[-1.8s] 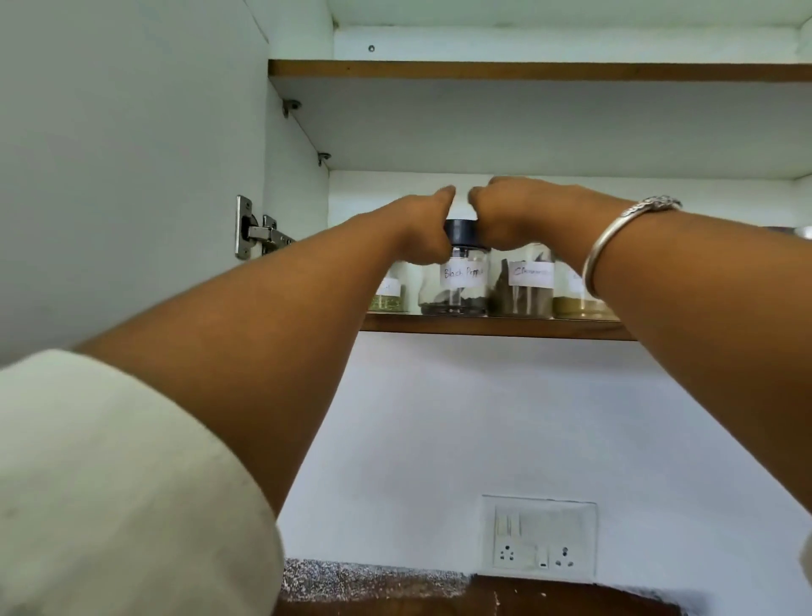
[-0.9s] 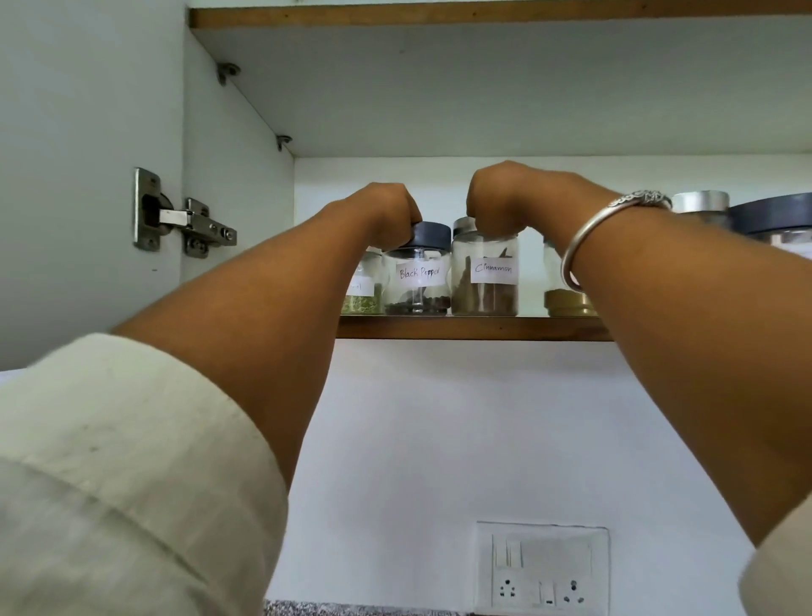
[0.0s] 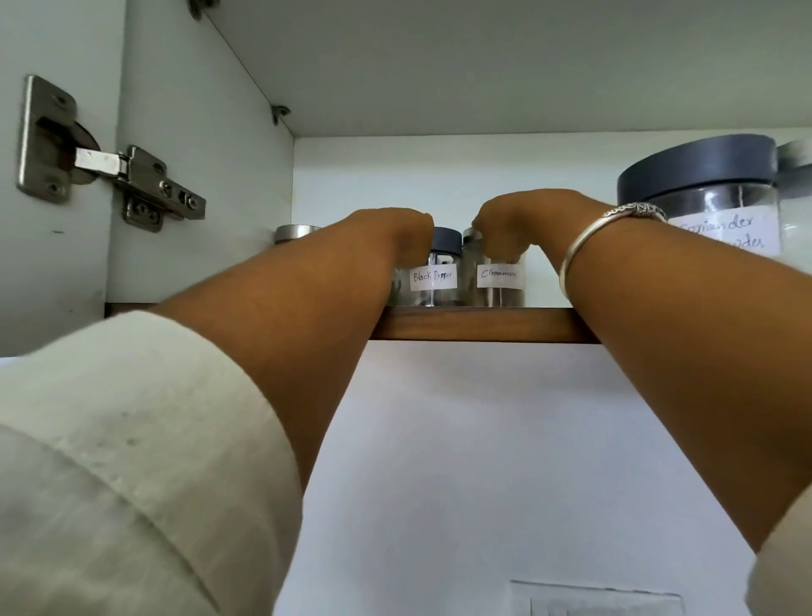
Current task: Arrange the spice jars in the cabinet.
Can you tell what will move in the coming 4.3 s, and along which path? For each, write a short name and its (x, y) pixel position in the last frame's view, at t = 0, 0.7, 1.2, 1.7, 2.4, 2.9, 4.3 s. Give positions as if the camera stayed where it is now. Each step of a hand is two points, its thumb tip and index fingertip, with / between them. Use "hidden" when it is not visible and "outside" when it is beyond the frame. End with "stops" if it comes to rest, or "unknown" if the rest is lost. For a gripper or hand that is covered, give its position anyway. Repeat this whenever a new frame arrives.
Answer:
cinnamon jar with silver lid: (494, 269) (494, 269) (495, 270) (522, 265) stops
coriander powder jar with dark lid: (704, 216) (704, 216) (704, 216) (704, 216) outside (717, 241) (584, 270)
black pepper jar with silver lid: (797, 210) (797, 210) (797, 210) (797, 210) (723, 245) (697, 251) (620, 269)
left hand: (411, 246)/(417, 236) (427, 242)/(437, 247) (427, 240)/(449, 240) (484, 253)/(479, 213) (771, 181)/(740, 151) (686, 169)/(676, 190) (577, 243)/(566, 230)
right hand: (496, 249)/(494, 254) (497, 243)/(496, 249) (491, 247)/(475, 226) (491, 245)/(487, 214) outside outside/(782, 151) (652, 242)/(647, 251)

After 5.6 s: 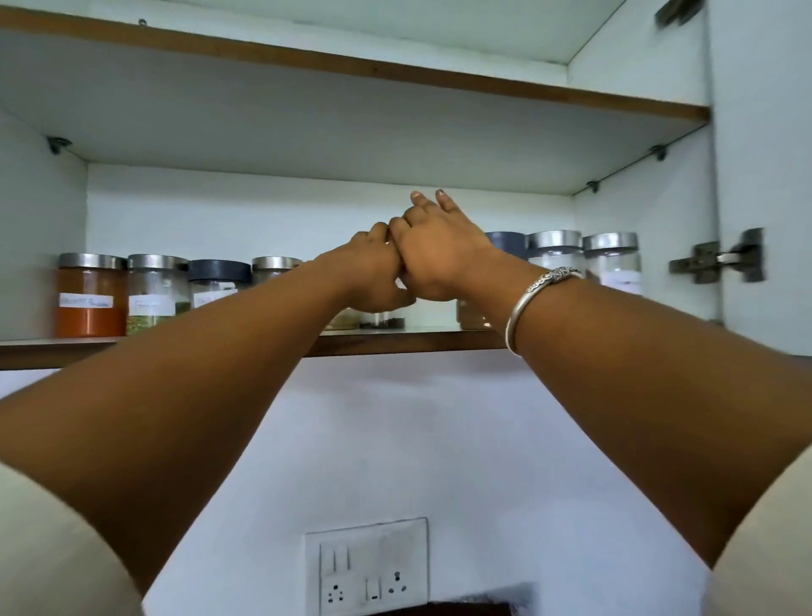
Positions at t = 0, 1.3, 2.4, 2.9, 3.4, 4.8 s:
garam masala jar with dark lid: (495, 260) (461, 290) (434, 291) (437, 295) (438, 280) (438, 280)
cloves jar with silver lid: (556, 254) (524, 287) (483, 293) stops
cinnamon jar with silver lid: (613, 264) (613, 264) (613, 264) (613, 264) (613, 264) (573, 292)
left hand: (417, 292)/(417, 262) (465, 248)/(470, 254) (433, 265)/(433, 263) (444, 270)/(443, 259) (462, 277)/(460, 257) (510, 301)/(503, 332)
right hand: (396, 267)/(391, 216) (524, 253)/(513, 246) (490, 270)/(498, 277) (485, 275)/(480, 275) (479, 281)/(470, 233) (555, 263)/(559, 269)

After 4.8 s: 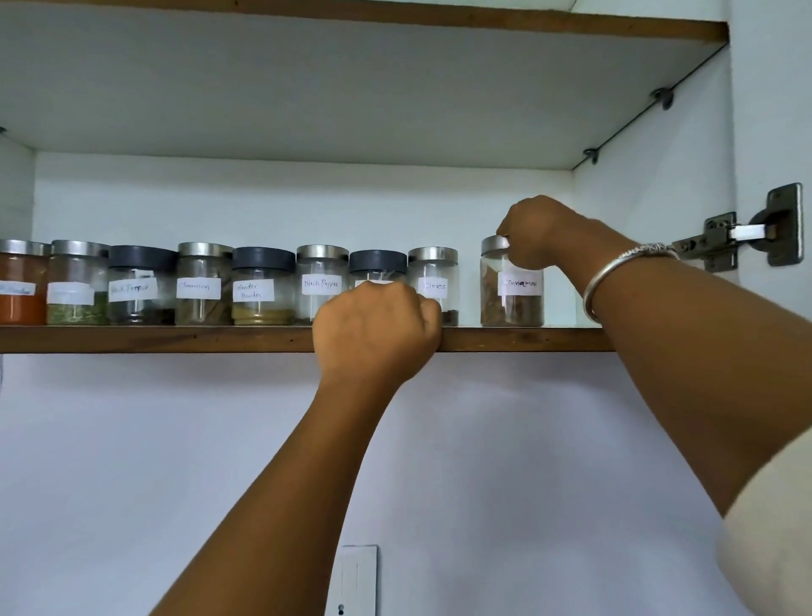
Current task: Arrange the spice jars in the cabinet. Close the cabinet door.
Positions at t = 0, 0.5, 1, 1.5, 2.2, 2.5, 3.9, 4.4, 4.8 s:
cinnamon jar with silver lid: (511, 281) (492, 288) (487, 287) (481, 287) (481, 286) (470, 283) stops
right hand: (516, 246)/(520, 254) (505, 262)/(504, 268) (509, 277)/(500, 267) (506, 269)/(486, 243) (507, 266)/(474, 233) (487, 284)/(476, 243) unknown

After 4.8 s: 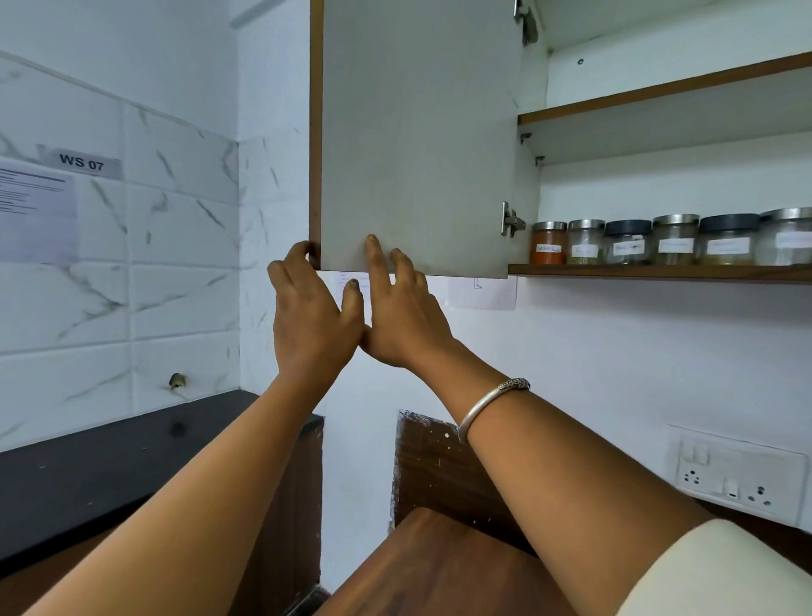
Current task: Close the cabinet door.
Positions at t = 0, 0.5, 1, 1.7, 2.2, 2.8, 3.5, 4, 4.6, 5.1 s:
wooden cabinet door, white inside: (414, 133) (441, 121) (609, 100) (704, 170) (686, 218) (685, 212) (743, 172) stops
left hand: (351, 281)/(308, 242) (394, 268)/(367, 249) (656, 263)/(605, 237) outside outside outside outside unknown
right hand: (348, 318)/(373, 234) (374, 286)/(407, 206) (597, 252)/(668, 165) outside (809, 285)/outside (803, 306)/outside outside unknown

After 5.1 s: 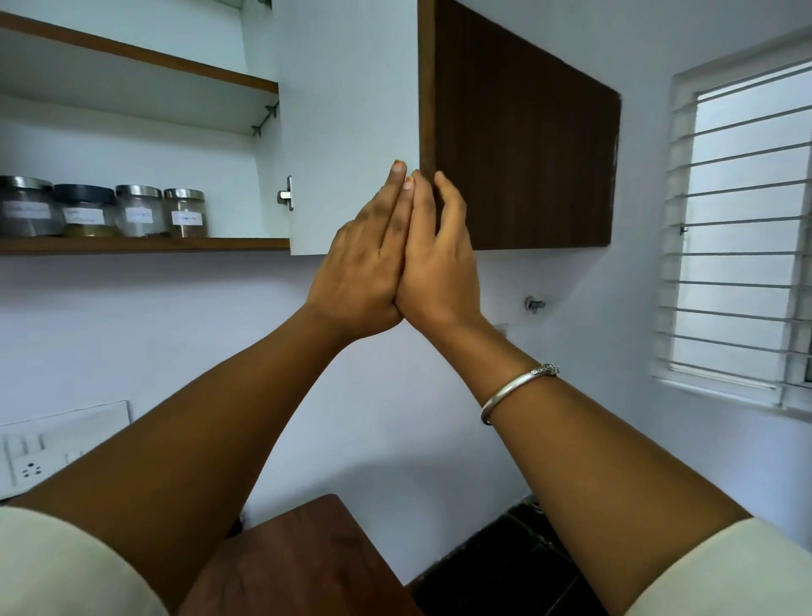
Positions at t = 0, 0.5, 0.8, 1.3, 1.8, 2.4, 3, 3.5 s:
wooden cabinet door, white inside: (358, 121) (262, 102) (148, 105) (40, 114) (52, 135) (20, 134) outside outside
left hand: (431, 276)/(401, 182) (294, 237)/(264, 161) (162, 232)/(117, 166) outside outside outside outside outside
right hand: (401, 190)/(418, 158) (261, 200)/(278, 151) (98, 201)/(105, 137) outside outside outside outside outside

